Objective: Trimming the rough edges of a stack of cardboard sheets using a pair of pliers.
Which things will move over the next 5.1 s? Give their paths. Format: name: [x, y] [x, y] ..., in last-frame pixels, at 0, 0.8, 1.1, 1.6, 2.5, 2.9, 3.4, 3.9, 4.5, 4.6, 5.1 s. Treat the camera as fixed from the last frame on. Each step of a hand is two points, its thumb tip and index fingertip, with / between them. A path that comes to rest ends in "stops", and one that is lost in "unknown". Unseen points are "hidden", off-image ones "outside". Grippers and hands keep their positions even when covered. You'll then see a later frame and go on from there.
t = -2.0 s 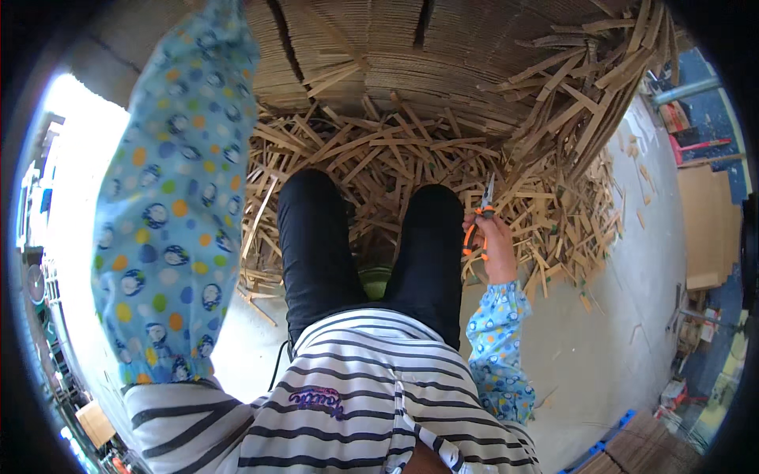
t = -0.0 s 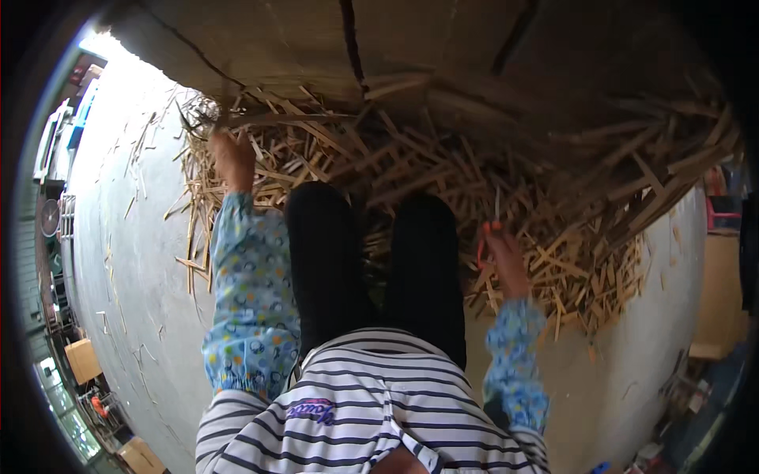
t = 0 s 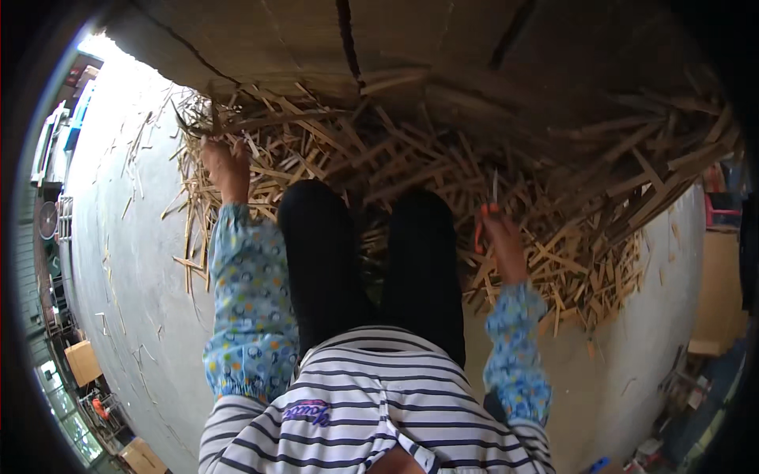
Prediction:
orange-handled needle-nose pliers: [490, 210] [490, 140] [491, 163] [489, 205] [478, 171] [428, 159] [541, 156] [525, 247] [549, 201] [567, 240] [516, 149]
left hand: [236, 138]/[214, 134] [295, 207]/[282, 192] [296, 205]/[284, 190] [313, 200]/[301, 184] [327, 195]/[316, 178] [317, 201]/[304, 184] stops
right hand: [487, 215]/[480, 220] [483, 141]/[478, 152] [498, 238]/[495, 244] [489, 216]/[480, 212] [476, 182]/[466, 182] [431, 163]/[426, 173] [537, 161]/[528, 160] [534, 224]/[521, 234] [563, 191]/[553, 189] [567, 220]/[559, 218] [518, 150]/[509, 147]

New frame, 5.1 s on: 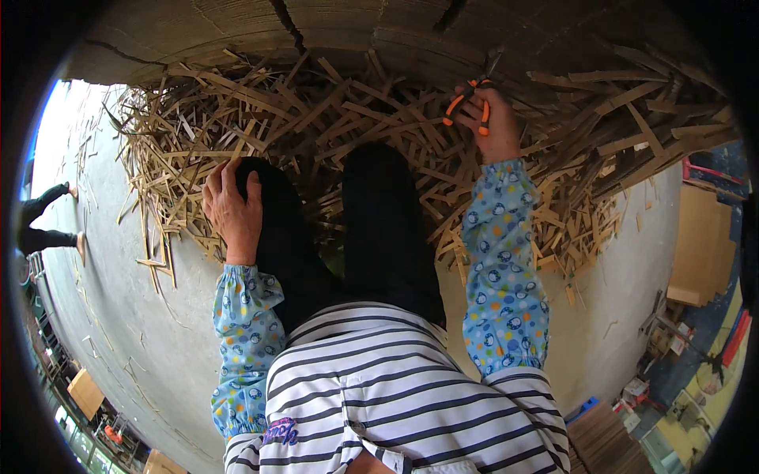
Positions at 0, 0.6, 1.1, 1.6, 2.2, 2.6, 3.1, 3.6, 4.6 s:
orange-handled needle-nose pliers: [476, 88] [476, 191] [493, 90] [494, 178] [466, 170] [508, 104] [499, 168] [479, 93] [428, 97]
right hand: [478, 89]/[467, 86] [481, 189]/[470, 194] [492, 91]/[481, 95] [500, 182]/[490, 176] [471, 154]/[462, 151] [509, 101]/[498, 102] [506, 170]/[501, 167] [484, 88]/[471, 86] [428, 100]/[421, 104]

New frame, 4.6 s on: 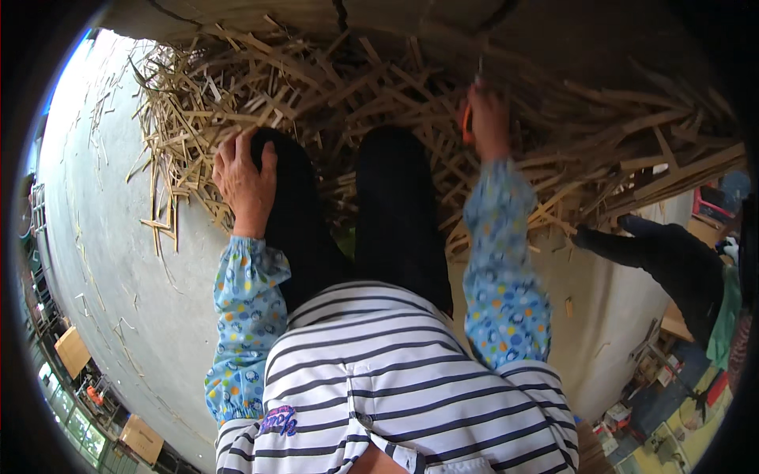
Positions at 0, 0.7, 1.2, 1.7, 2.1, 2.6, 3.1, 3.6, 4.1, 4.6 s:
orange-handled needle-nose pliers: [474, 95] [478, 126] [476, 125] [474, 123] [469, 75] [462, 188] [466, 86] [481, 133] [493, 185] [472, 95]
left hand: [268, 142]/[253, 126] [275, 139]/[260, 121] [277, 135]/[261, 119] [273, 140]/[257, 124] [270, 143]/[253, 126] [271, 141]/[256, 123] [267, 143]/[251, 127] [262, 144]/[247, 127] [399, 100]/[408, 74] [352, 171]/[349, 154]
right hand: [474, 98]/[466, 100] [473, 137]/[466, 139] [472, 188]/[479, 176] [472, 133]/[464, 134] [457, 86]/[452, 94] [465, 191]/[454, 192] [460, 87]/[459, 98] [477, 191]/[479, 186] [496, 194]/[483, 192] [467, 101]/[460, 105]

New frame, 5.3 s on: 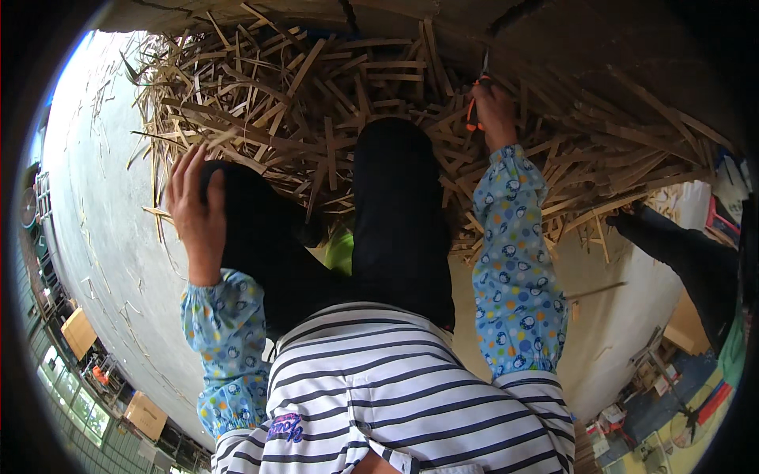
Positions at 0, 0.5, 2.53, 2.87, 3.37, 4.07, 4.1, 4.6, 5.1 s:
orange-handled needle-nose pliers: [482, 84] hidden [517, 98] [509, 107] [520, 155] [508, 163] [510, 182] [533, 113] [540, 205]
right hand: [477, 85]/[476, 99] [491, 194]/[502, 180] [525, 99]/[512, 95] [525, 94]/[514, 103] [524, 157]/[508, 156] [522, 151]/[510, 157] [520, 165]/[509, 170] [542, 110]/[536, 115] [544, 185]/[532, 183]

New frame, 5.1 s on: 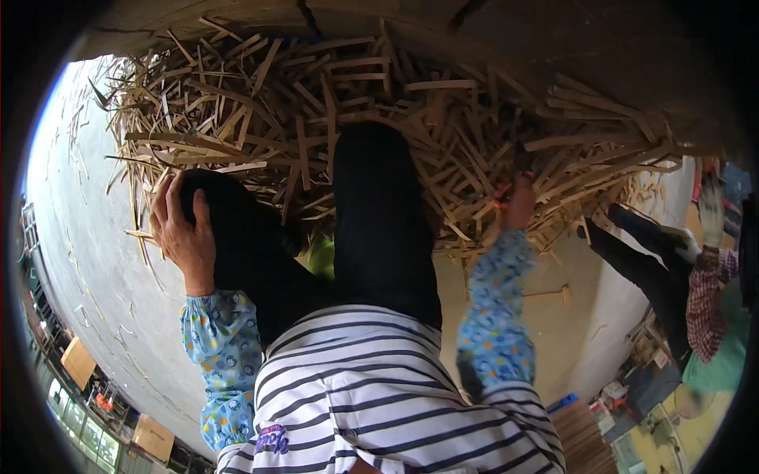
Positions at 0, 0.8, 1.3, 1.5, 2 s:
orange-handled needle-nose pliers: [512, 181] [437, 73] [440, 155] [440, 192] [435, 103]
right hand: [514, 161]/[501, 160] [431, 70]/[429, 82] [425, 185]/[437, 170] [437, 191]/[433, 191] [442, 102]/[432, 104]

